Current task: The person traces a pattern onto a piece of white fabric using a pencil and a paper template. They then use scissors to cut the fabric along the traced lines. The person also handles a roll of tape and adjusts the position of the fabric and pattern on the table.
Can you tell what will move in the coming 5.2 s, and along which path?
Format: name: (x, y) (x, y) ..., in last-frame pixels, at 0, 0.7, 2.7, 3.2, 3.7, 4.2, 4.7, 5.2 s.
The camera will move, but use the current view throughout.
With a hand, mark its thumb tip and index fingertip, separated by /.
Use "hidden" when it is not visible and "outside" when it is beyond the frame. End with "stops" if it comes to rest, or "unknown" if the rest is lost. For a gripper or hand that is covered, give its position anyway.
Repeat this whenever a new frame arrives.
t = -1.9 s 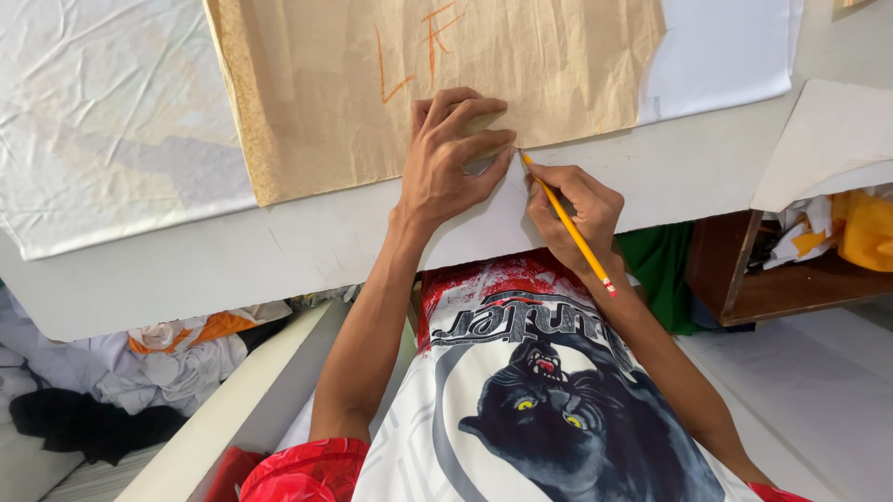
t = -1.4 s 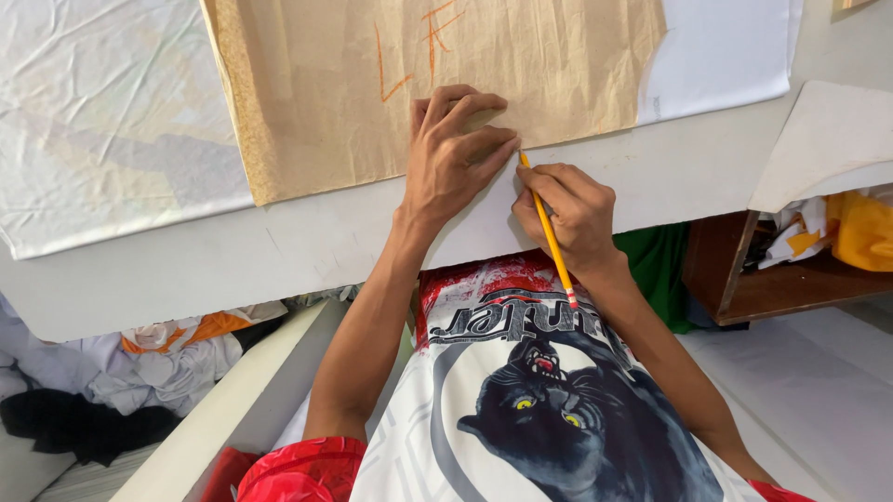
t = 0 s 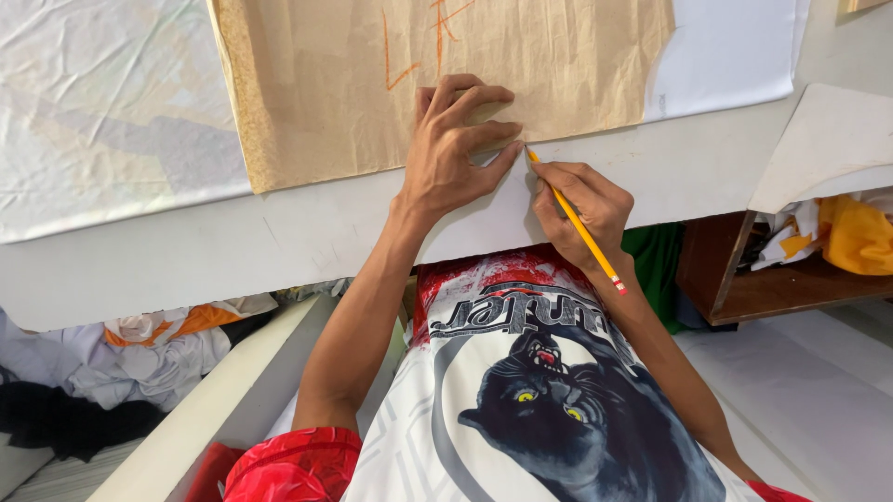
yellow pencil: (576, 220) (573, 219) (856, 184) outside outside outside outside (691, 227)
brown paper pattern marked LF: (444, 72) (444, 72) (444, 19) outside outside outside outside hidden
curved cream card template: (829, 139) (829, 139) (829, 139) (829, 139) (829, 139) (829, 139) (858, 158) outside
left hand: (522, 138)/(517, 138) (520, 136)/(518, 137) (249, 43)/(249, 44) (805, 342)/(825, 302) (789, 248)/(791, 238) (846, 167)/(848, 158) (820, 166)/(851, 111) outside
right hand: (547, 178)/(536, 162) (547, 175)/(534, 160) (750, 145)/(698, 180) unknown

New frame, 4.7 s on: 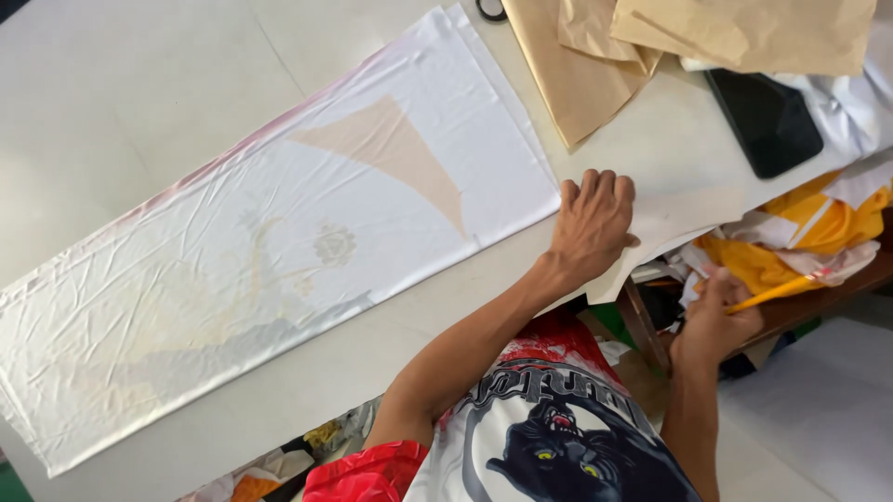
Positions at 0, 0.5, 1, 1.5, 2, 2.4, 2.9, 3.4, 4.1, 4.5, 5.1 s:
yellow pencil: (772, 294) (524, 328) (353, 334) (341, 338) (343, 338) (340, 339) (349, 332) stops
curved cream card template: (659, 226) (391, 198) (383, 210) (387, 222) (392, 239) stops
left hand: (632, 241)/(617, 203) (353, 204)/(351, 179) (346, 207)/(355, 185) (360, 224)/(359, 198) (366, 214)/(372, 209) (361, 213)/(366, 208) (387, 237)/(409, 222) (389, 240)/(403, 218) stops
right hand: (724, 267)/(702, 269) (501, 311)/(499, 308) (376, 319)/(375, 304) (359, 322)/(366, 300) (364, 325)/(374, 305) (363, 325)/(367, 301) (362, 313)/(378, 302) (373, 312)/(378, 301) stops

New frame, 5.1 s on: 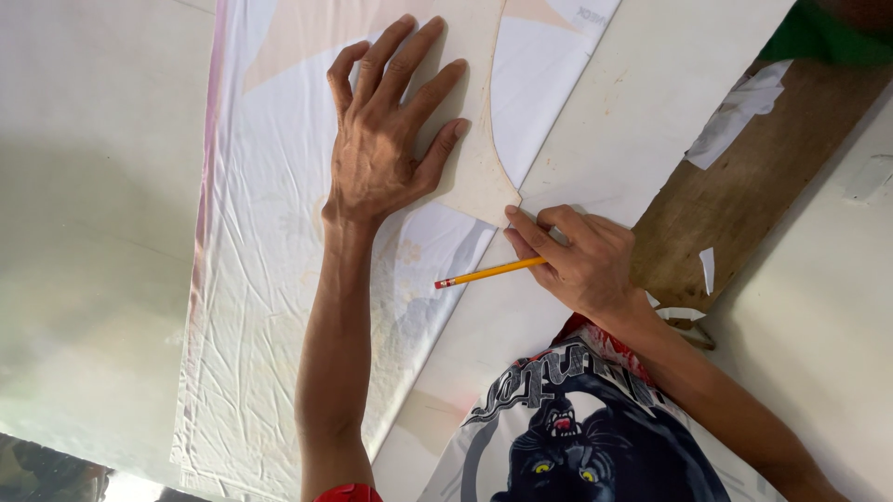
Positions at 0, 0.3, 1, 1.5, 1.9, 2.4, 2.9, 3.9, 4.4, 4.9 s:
yellow pencil: (494, 271) (495, 271) (494, 267) (494, 267) (496, 267) (496, 267) (699, 171) outside (626, 47) (577, 74)
left hand: (464, 116)/(460, 71) (463, 113)/(459, 69) (463, 114)/(462, 70) (459, 117)/(468, 40) (457, 113)/outside (481, 175)/outside (495, 178)/outside (485, 176)/outside (491, 169)/outside (492, 149)/outside
right hand: (508, 225)/(507, 211) (509, 225)/(510, 210) (509, 222)/(508, 208) (510, 222)/(508, 210) (513, 222)/(511, 210) (512, 230)/(514, 215) (700, 200)/(704, 182) outside (596, 30)/(587, 12) (554, 54)/(550, 37)

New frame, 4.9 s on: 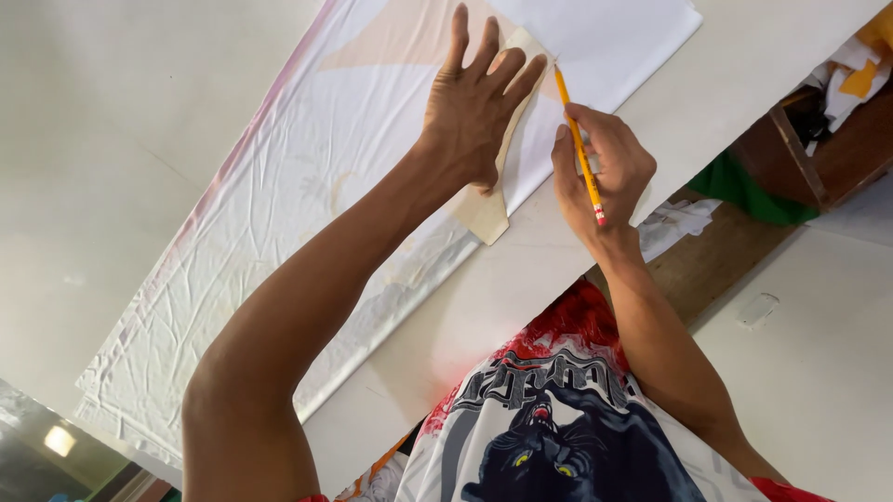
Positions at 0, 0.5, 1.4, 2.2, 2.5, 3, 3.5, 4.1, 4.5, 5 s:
yellow pencil: (579, 144) (553, 151) (551, 167) (544, 265) (550, 200) (536, 204) (549, 293) (573, 139) (540, 180) (571, 326)
left hand: (495, 181)/(544, 57) (490, 183)/(544, 55) (491, 187)/(544, 54) (482, 189)/(542, 55) (483, 190)/(541, 56) (478, 190)/(543, 58) (481, 194)/(545, 56) (485, 189)/(541, 55) (480, 190)/(544, 58) (481, 196)/(547, 54)
right hand: (568, 125)/(568, 113) (539, 129)/(542, 122) (537, 144)/(531, 143) (516, 244)/(511, 250) (525, 179)/(526, 168) (516, 181)/(514, 182) (522, 277)/(514, 272) (552, 124)/(552, 112) (517, 161)/(517, 155) (534, 307)/(537, 289)

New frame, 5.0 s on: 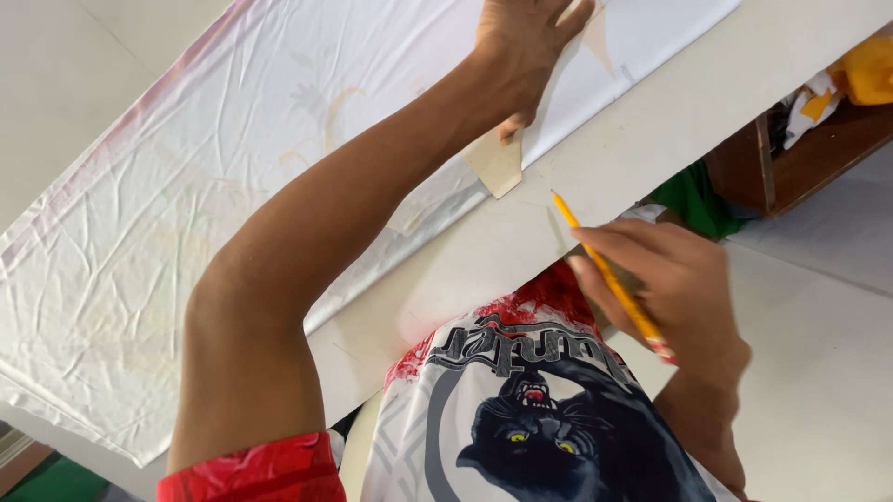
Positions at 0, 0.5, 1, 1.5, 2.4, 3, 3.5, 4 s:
yellow pencil: (611, 276) outside outside outside (891, 102) outside outside outside
curved cream card template: (498, 160) (509, 61) (480, 77) (489, 81) (837, 111) outside outside outside
left hand: (496, 146)/(594, 1) (506, 71)/outside (478, 99)/(435, 86) (462, 102)/(427, 94) (660, 254)/(641, 240) (697, 177)/(672, 195) (697, 169)/(673, 183) (696, 159)/(672, 177)
right hand: (573, 254)/(577, 236) (861, 101)/(824, 137) outside outside/(874, 86) (859, 95)/(861, 132) unknown

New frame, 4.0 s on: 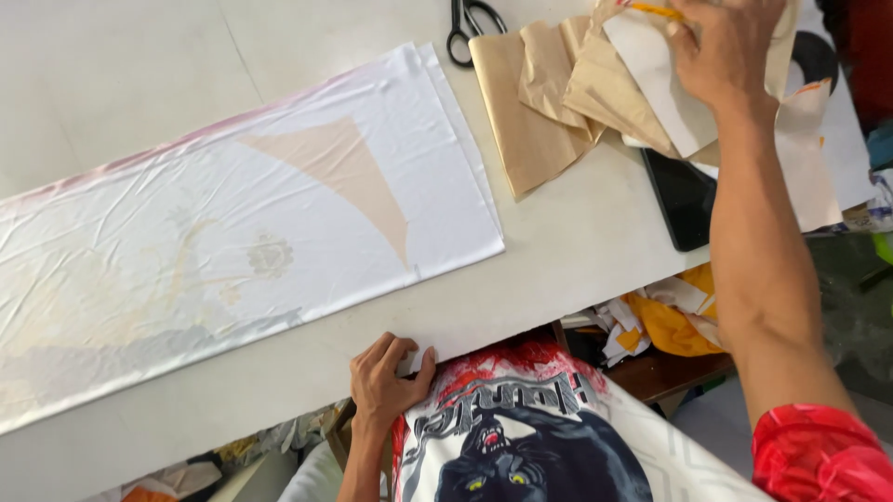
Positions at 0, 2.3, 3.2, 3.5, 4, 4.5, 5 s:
black-handled scissors: (467, 24) (580, 149) (325, 400) (321, 391) (320, 390) (324, 399) (335, 401)
left hand: (434, 348)/(416, 356) (420, 350)/(402, 357) (264, 420)/(258, 419) (255, 415)/(253, 415) (242, 423)/(240, 420) (243, 426)/(241, 425) (239, 433)/(236, 431)
right hand: (680, 18)/(672, 1) (608, 140)/(601, 114) (295, 463)/(327, 422) (289, 450)/(323, 412) (285, 447)/(318, 416) (289, 451)/(320, 424) (300, 453)/(332, 428)

